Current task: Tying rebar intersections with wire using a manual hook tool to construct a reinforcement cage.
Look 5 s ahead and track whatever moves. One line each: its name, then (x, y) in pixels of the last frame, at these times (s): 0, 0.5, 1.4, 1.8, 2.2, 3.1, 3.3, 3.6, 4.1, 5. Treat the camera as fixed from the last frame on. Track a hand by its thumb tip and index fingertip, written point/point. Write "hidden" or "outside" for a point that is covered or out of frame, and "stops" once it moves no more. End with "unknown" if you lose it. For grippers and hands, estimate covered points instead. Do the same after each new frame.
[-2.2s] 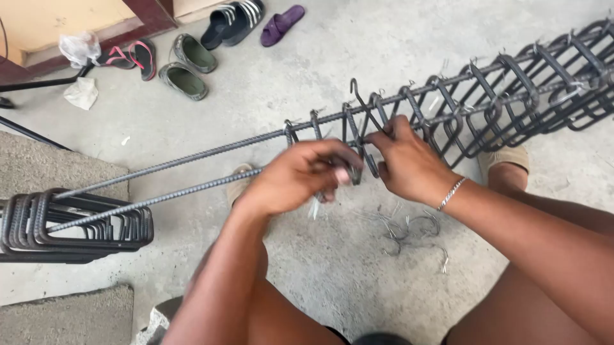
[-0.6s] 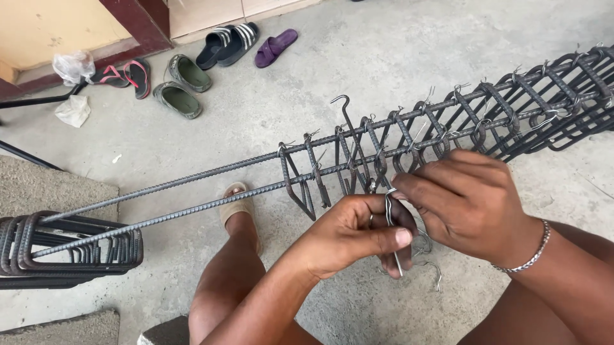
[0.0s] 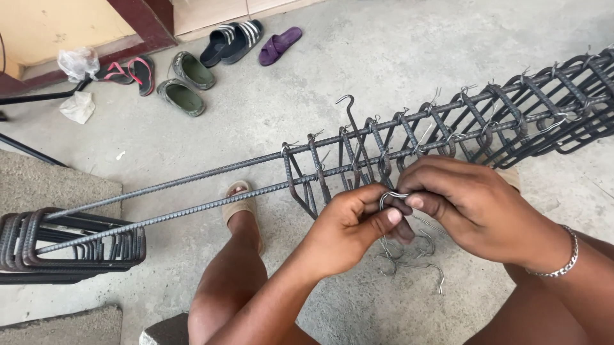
piece of silver tie wire: (387, 197) (409, 224) (403, 250) (382, 220) (399, 220) (408, 209) (396, 213) (394, 215) (399, 204) (380, 178)
left hand: (397, 216)/(404, 213) (431, 261)/(432, 250) (387, 245)/(388, 257) (354, 217)/(361, 221) (381, 224)/(393, 232) (395, 218)/(411, 237) (385, 216)/(398, 236) (387, 219)/(395, 238) (393, 228)/(405, 223) (392, 211)/(399, 200)
right hand: (411, 204)/(403, 196) (431, 202)/(434, 193) (424, 273)/(424, 267) (397, 225)/(402, 220) (421, 227)/(410, 223) (419, 214)/(412, 208) (414, 215)/(402, 208) (404, 225)/(404, 221) (425, 200)/(412, 182) (405, 184)/(388, 155)

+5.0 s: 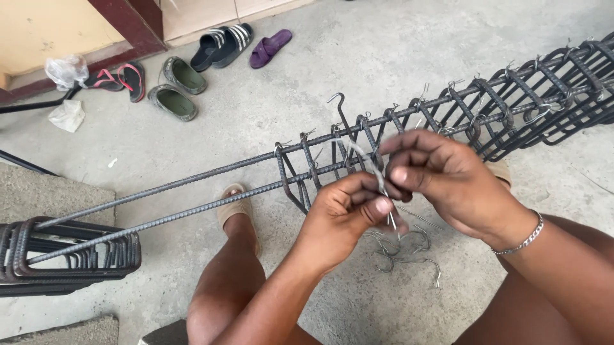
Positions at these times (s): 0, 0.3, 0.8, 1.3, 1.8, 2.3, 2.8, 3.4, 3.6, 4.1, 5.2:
piece of silver tie wire: (375, 172) (348, 169) (347, 169) (359, 176) (390, 186) (395, 178) (391, 172) (377, 187) (373, 191) (377, 196) (394, 173)
left hand: (388, 205)/(394, 194) (370, 188)/(377, 178) (361, 182)/(378, 174) (367, 208)/(373, 208) (393, 218)/(404, 218) (391, 204)/(394, 229) (374, 195)/(375, 219) (360, 203)/(353, 222) (358, 198)/(357, 199) (351, 206)/(359, 182) (362, 208)/(371, 190)
right hand: (399, 178)/(382, 150) (388, 207)/(386, 205) (394, 205)/(397, 208) (436, 203)/(436, 202) (402, 170)/(390, 170) (397, 178)/(395, 183) (400, 186)/(387, 172) (395, 193)/(387, 171) (399, 194)/(392, 192) (410, 181)/(390, 177) (433, 175)/(410, 147)

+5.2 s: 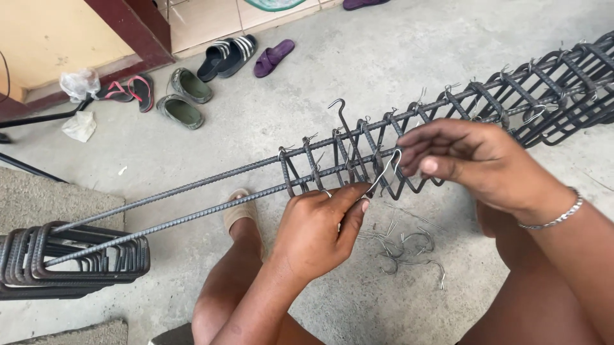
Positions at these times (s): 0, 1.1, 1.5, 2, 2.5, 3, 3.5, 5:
piece of silver tie wire: (387, 169) (376, 207) (371, 178) (380, 203) (389, 203) (376, 199) (392, 232) (361, 181)
left hand: (357, 204)/(366, 186) (351, 183)/(356, 187) (357, 191)/(370, 197) (369, 211)/(366, 215) (366, 215)/(367, 218) (362, 211)/(376, 203) (377, 216)/(377, 239) (352, 172)/(364, 177)
right hand: (425, 170)/(402, 143) (391, 199)/(379, 181) (407, 187)/(381, 179) (397, 210)/(395, 212) (398, 205)/(395, 207) (389, 195)/(386, 210) (403, 224)/(403, 229) (380, 194)/(378, 197)

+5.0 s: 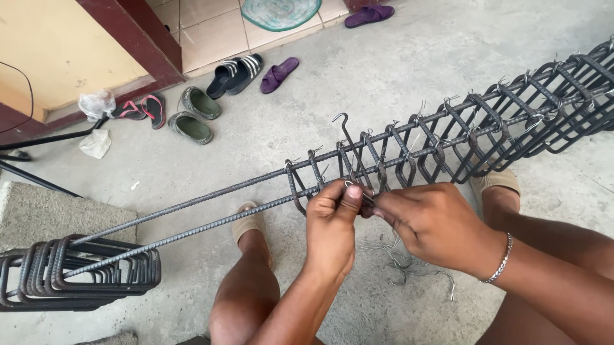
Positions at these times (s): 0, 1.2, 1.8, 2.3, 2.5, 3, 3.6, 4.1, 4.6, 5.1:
piece of silver tie wire: (366, 196) (350, 170) (343, 179) (342, 183) (345, 182) (346, 187) (346, 184) (352, 170) (356, 194) (377, 194)
left hand: (357, 188)/(368, 192) (318, 160)/(329, 164) (322, 169)/(329, 169) (317, 169)/(326, 171) (321, 169)/(332, 171) (326, 169)/(336, 175) (322, 166)/(328, 167) (351, 181)/(360, 177) (352, 205)/(365, 204) (368, 216)/(373, 215)
right hand: (383, 208)/(382, 211) (407, 174)/(399, 163) (372, 200)/(386, 187) (371, 197)/(378, 206) (376, 200)/(382, 203) (373, 210)/(379, 215) (384, 211)/(382, 201) (376, 214)/(376, 209) (397, 186)/(387, 162) (370, 189)/(365, 182)

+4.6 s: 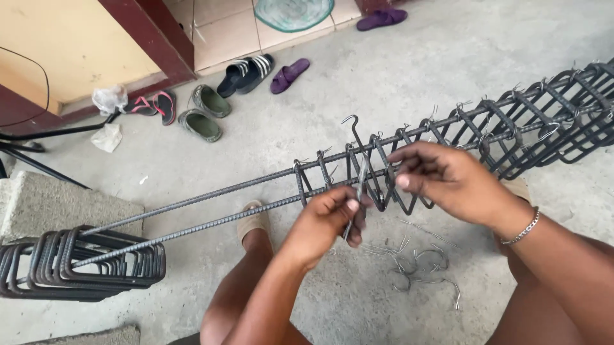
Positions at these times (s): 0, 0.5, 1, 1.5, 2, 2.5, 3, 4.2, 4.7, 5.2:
steel rebar tying hook: (365, 153) (365, 153) (365, 153) (373, 147) (404, 120) (379, 168) (373, 182) (353, 194) (354, 185) (329, 245)
piece of silver tie wire: (360, 192) (382, 191) (329, 196) (309, 203) (294, 209) hidden hidden (317, 178) (320, 172) (317, 191)
left hand: (355, 202)/(368, 201) (371, 214)/(376, 213) (318, 226)/(320, 218) (282, 239)/(283, 246) (297, 225)/(297, 225) (296, 207)/(304, 205) (299, 206)/(303, 203) (303, 182)/(303, 182) (302, 195)/(307, 186) (318, 177)/(312, 178)
right hand: (402, 184)/(392, 160) (374, 186)/(369, 179) (377, 204)/(369, 174) (370, 209)/(364, 162) (418, 145)/(407, 137) (401, 173)/(390, 178) (391, 181)/(387, 192) (358, 210)/(365, 226) (382, 205)/(389, 225) (347, 305)/(360, 296)

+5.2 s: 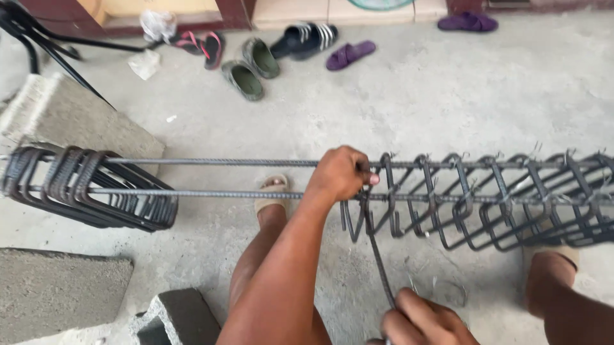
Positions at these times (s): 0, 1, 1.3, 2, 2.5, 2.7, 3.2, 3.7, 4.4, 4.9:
steel rebar tying hook: (381, 268) (419, 253) (426, 248) (491, 253) (393, 196) (392, 167) (316, 184) (345, 180) (374, 145) (448, 151)
left hand: (375, 181)/(368, 180) (356, 193)/(346, 142) (372, 219)/(342, 141) (426, 240)/(454, 187) (410, 216)/(435, 216) (356, 174)/(376, 176) (250, 142)/(256, 131) (246, 134)/(250, 124) (324, 176)/(317, 145) (363, 219)/(351, 151)
right hand: (375, 336)/(393, 332) (411, 297)/(426, 316) (421, 292)/(432, 300) (475, 288)/(447, 231) (424, 275)/(406, 201) (447, 229)/(430, 184) (378, 232)/(349, 208) (395, 233)/(366, 196) (434, 218)/(406, 167) (486, 230)/(475, 180)

